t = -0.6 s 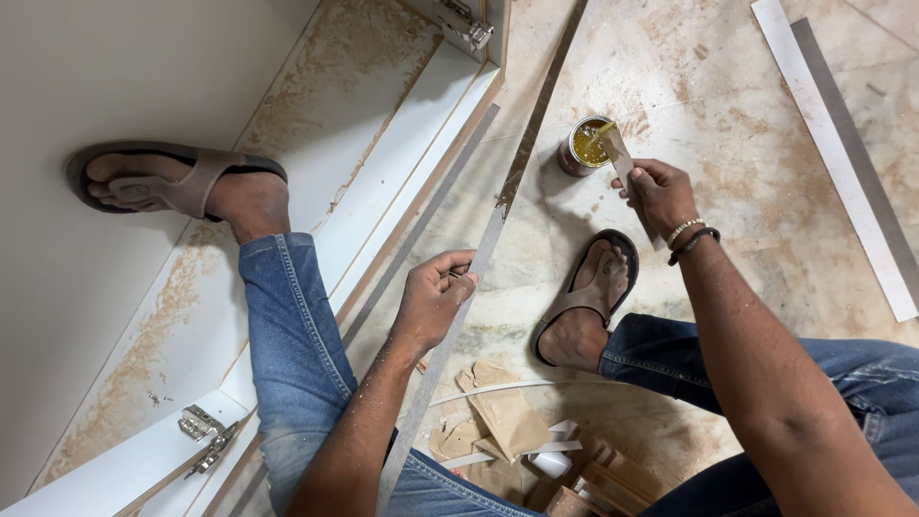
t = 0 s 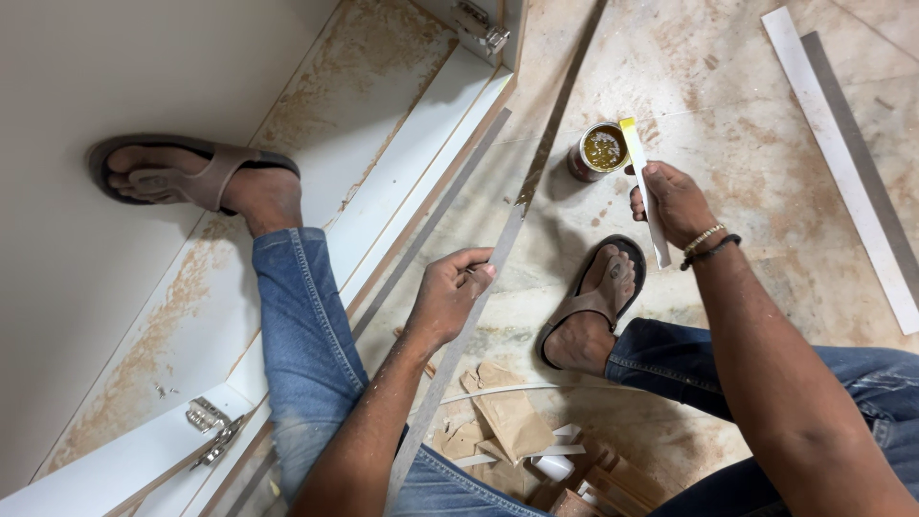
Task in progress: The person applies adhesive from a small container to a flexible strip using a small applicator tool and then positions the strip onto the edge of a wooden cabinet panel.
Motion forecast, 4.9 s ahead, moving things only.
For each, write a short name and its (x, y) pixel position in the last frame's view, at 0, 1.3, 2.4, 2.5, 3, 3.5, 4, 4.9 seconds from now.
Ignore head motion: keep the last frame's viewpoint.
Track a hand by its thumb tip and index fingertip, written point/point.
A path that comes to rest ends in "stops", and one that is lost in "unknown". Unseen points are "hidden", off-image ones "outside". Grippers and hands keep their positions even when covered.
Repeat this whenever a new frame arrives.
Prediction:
long grey edge banding strip: (504, 244) (498, 256) (500, 261) (499, 264) (495, 271) (496, 278) (491, 285) (478, 320)
small flat glue applicator: (645, 191) (550, 260) (563, 213) (559, 218) (534, 280) (552, 234) (521, 271) (512, 289)
left hand: (492, 271)/(496, 258) (491, 270)/(496, 257) (487, 297)/(485, 269) (487, 296)/(487, 270) (487, 294)/(485, 269) (489, 324)/(487, 302) (488, 322)/(486, 300) (463, 360)/(463, 339)
right hand: (649, 165)/(629, 176) (559, 274)/(558, 254) (580, 226)/(569, 210) (577, 230)/(565, 216) (539, 304)/(535, 274) (562, 242)/(551, 234) (521, 293)/(515, 270) (520, 301)/(513, 283)

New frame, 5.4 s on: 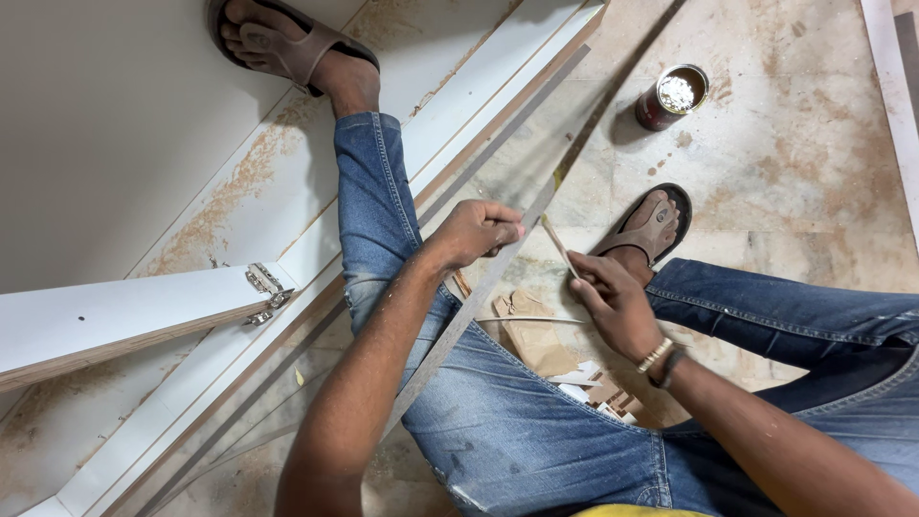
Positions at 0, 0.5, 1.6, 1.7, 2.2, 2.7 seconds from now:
long grey edge banding strip: (533, 214) (540, 212) (530, 224) (527, 226) (512, 232) (518, 229)
small flat glue applicator: (566, 256) (592, 205) (588, 216) (578, 223) (539, 257) (581, 227)
left hand: (520, 236)/(519, 223) (516, 260)/(516, 246) (498, 274)/(499, 259) (501, 271)/(502, 257) (497, 261)/(498, 249) (490, 287)/(490, 272)
right hand: (575, 278)/(572, 249) (591, 195)/(580, 192) (587, 207)/(576, 204) (578, 214)/(567, 211) (544, 277)/(543, 251) (579, 215)/(569, 209)

